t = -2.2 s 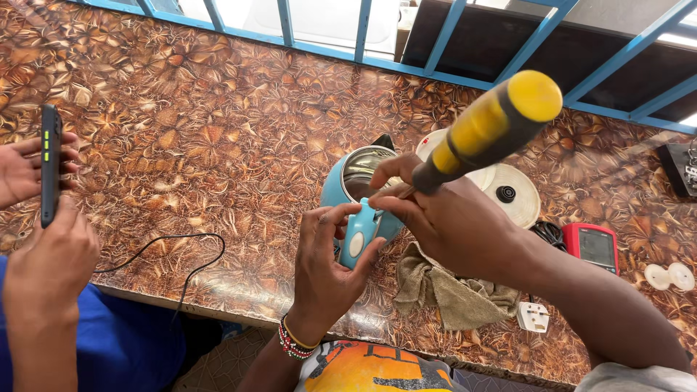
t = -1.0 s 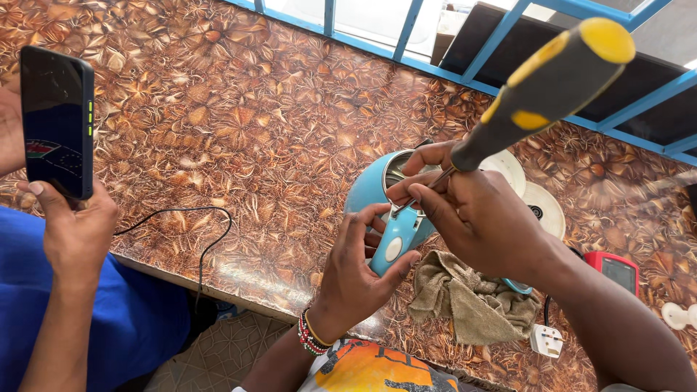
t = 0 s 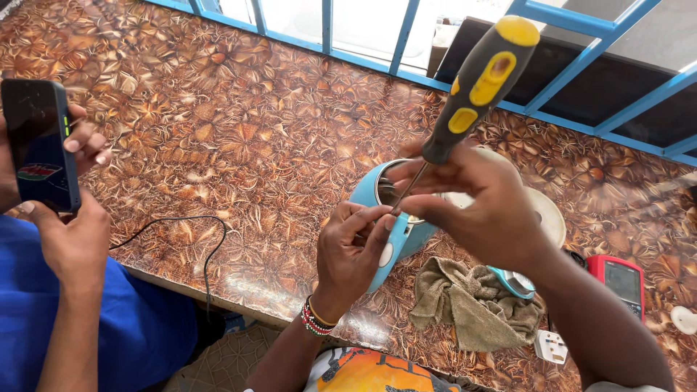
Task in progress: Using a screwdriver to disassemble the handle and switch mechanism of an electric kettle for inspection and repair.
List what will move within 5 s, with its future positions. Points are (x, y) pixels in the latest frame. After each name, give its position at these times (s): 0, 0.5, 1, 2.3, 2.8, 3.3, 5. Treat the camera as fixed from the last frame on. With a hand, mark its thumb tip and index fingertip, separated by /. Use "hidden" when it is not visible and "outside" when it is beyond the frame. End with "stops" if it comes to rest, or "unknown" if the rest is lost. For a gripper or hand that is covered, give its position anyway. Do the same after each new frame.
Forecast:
yellow and black screwdriver: (450, 131) (446, 149) (442, 170) (451, 203) (473, 210) (465, 157) hidden
blue electric kettle: (390, 204) (399, 202) (398, 204) (396, 215) (399, 217) (404, 220) (394, 207)
curved blue handle cover: (390, 248) (394, 239) (390, 240) (389, 247) (401, 251) (393, 273) (393, 273)
left hand: (390, 226)/(391, 217) (421, 254)/(397, 224) (413, 251)/(392, 222) (415, 249)/(409, 217) (399, 238)/(411, 213) (407, 230)/(425, 215) (415, 235)/(418, 211)

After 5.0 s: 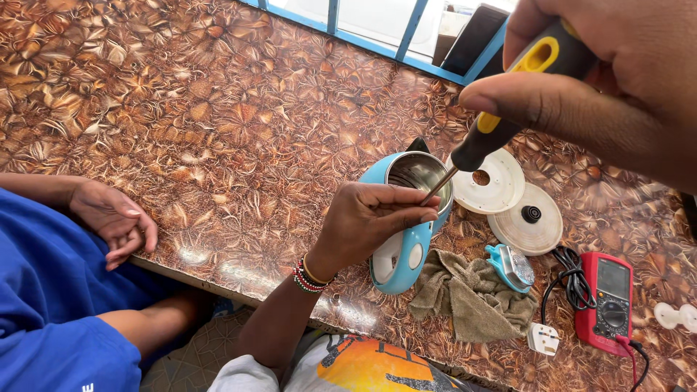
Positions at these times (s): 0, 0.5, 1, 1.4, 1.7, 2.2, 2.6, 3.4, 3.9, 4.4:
yellow and black screwdriver: hidden hidden (481, 143) (467, 160) (498, 160) (515, 179) (439, 226) stops
blue electric kettle: (405, 196) (406, 198) (403, 197) (403, 192) (402, 193) (408, 185) stops
curved blue handle cover: (412, 257) (412, 257) (412, 257) (418, 261) (416, 245) (384, 222) (377, 240) (464, 275) (467, 268) (469, 239)
white oval switch button: (415, 256) (415, 256) (415, 256) (415, 256) (415, 256) (415, 256) (415, 256) (415, 256) (415, 256) (443, 224)
left hand: (429, 226)/(432, 202) (438, 234)/(443, 218) (421, 232)/(419, 214) (431, 232)/(400, 214) (428, 266)/(404, 214) (384, 251)/(368, 212) (386, 269)/(363, 222) (419, 267)/(417, 226) (426, 260)/(426, 222) (413, 263)/(393, 219)

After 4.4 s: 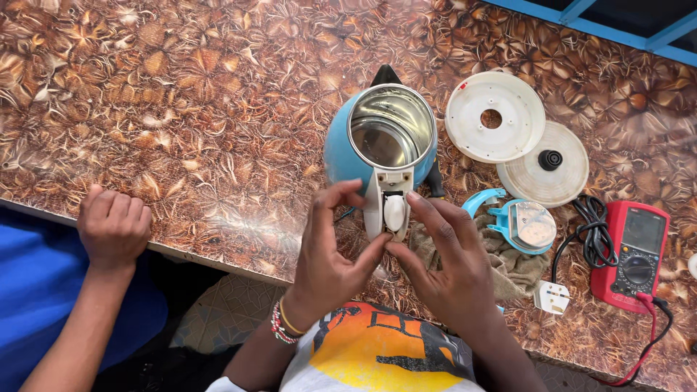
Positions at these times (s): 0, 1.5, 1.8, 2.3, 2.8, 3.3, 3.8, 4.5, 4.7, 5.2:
blue electric kettle: (381, 139) (370, 141) (368, 144) (372, 146) (366, 145) (364, 143) (380, 144) (384, 147) (387, 153) (391, 152)
white oval switch button: (394, 212) (387, 209) (385, 211) (389, 217) (391, 216) (387, 218) (381, 215) (419, 226) (442, 231) (444, 225)
left hand: (385, 241)/(358, 191) (378, 238)/(398, 218) (375, 235)/(391, 230) (379, 237)/(385, 246) (376, 234)/(391, 239) (373, 232)/(376, 249) (370, 235)/(380, 243) (404, 241)/(422, 234) (427, 246)/(444, 233) (427, 249)/(445, 217)
right hand: (396, 253)/(415, 207) (400, 234)/(400, 200) (397, 235)/(399, 202) (391, 243)/(401, 206) (399, 241)/(404, 202) (394, 242)/(400, 202) (378, 238)/(387, 199) (413, 252)/(426, 214) (441, 252)/(444, 222) (448, 249)/(450, 213)

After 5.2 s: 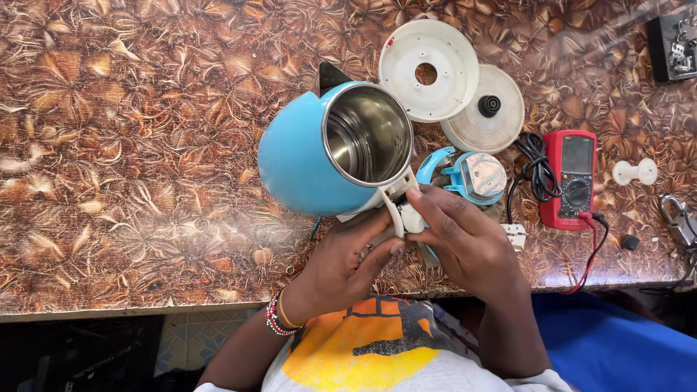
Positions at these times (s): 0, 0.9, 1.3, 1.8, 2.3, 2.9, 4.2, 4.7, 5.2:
yellow and black screwdriver: (385, 172) (385, 172) (385, 172) (385, 172) (385, 172) (385, 172) (547, 128) outside outside
blue electric kettle: (335, 149) (331, 143) (320, 147) (312, 152) (307, 150) (316, 146) (325, 158) stops
white oval switch button: (412, 218) (401, 215) (440, 213) (373, 224) (367, 213) hidden hidden hidden hidden
left hand: (401, 251)/(411, 208) (395, 237)/(399, 201) (383, 249)/(390, 218) (333, 265)/(360, 233) (333, 263)/(353, 250) (318, 269)/(363, 243) (388, 258)/(383, 206) (407, 251)/(416, 214) (413, 253)/(418, 212)
right hand: (420, 237)/(415, 203) (409, 236)/(400, 208) (472, 215)/(440, 195) (388, 226)/(379, 215) (384, 232)/(376, 222) (398, 232)/(392, 216) (551, 163)/(531, 97) outside unknown

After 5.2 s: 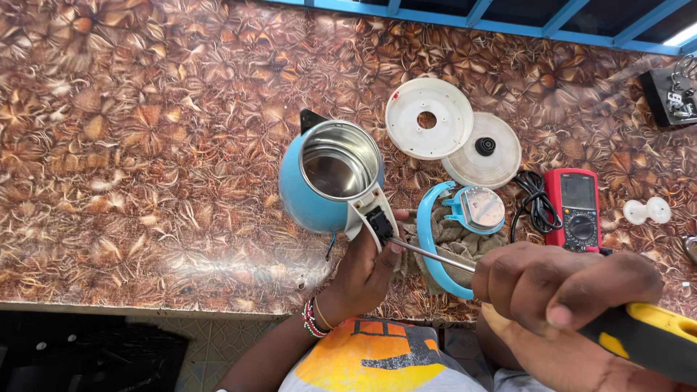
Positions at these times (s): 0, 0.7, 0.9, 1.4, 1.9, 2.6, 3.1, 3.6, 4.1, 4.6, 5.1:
yellow and black screwdriver: (566, 305) (478, 299) (478, 295) (488, 274) (470, 280) (487, 246) (538, 264) (475, 289) (513, 264) (568, 256) (517, 205)
blue electric kettle: (331, 176) (328, 176) (332, 176) (332, 175) (330, 172) (332, 167) (332, 169) (318, 169) (318, 164) stops
left hand: (396, 250)/(405, 221) (393, 249)/(398, 232) (397, 254)/(401, 233) (398, 252)/(403, 235) (397, 247)/(397, 220) (400, 241)/(402, 211) (407, 236)/(408, 206) (399, 235)/(397, 217) (391, 233)/(392, 215) (388, 250)/(359, 227) (355, 283)/(358, 274)
right hand: (666, 382)/(564, 319) (566, 354)/(615, 355) (535, 325)/(533, 352) (647, 342)/(590, 335) (626, 355)/(584, 350) (441, 258)/(438, 234) (442, 251)/(430, 225) (491, 364)/(493, 351) (425, 256)/(418, 232) (462, 248)/(459, 233) (450, 235)/(452, 228)

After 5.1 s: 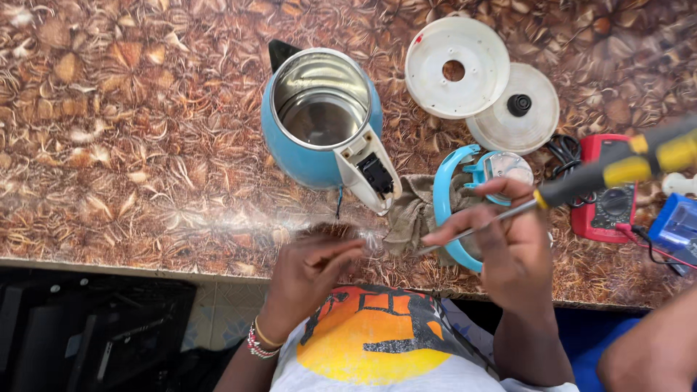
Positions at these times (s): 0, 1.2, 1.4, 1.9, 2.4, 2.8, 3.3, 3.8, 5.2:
yellow and black screwdriver: (572, 187) (387, 149) stops
blue electric kettle: (321, 119) (322, 121) (322, 121) (340, 121) (335, 118) (316, 114) (304, 113) (315, 113) (305, 112)
black switch mechanism: (376, 174) (379, 174) (379, 176) (379, 186) (376, 180) (355, 174) (351, 164) (363, 166) (411, 184)
left hand: (362, 261)/(366, 250) (390, 229)/(376, 187) (394, 220)/(383, 177) (398, 230)/(408, 190) (381, 230)/(394, 186) (360, 228)/(373, 183) (352, 214)/(357, 157) (369, 215)/(374, 160) (365, 214)/(358, 163)
right hand: (479, 216)/(480, 207) (397, 206)/(378, 168) (397, 198)/(380, 164) (391, 213)/(388, 174) (382, 208)/(373, 171) (368, 219)/(357, 174) (364, 214)/(370, 198) (378, 210)/(379, 210) (413, 222)/(412, 224)

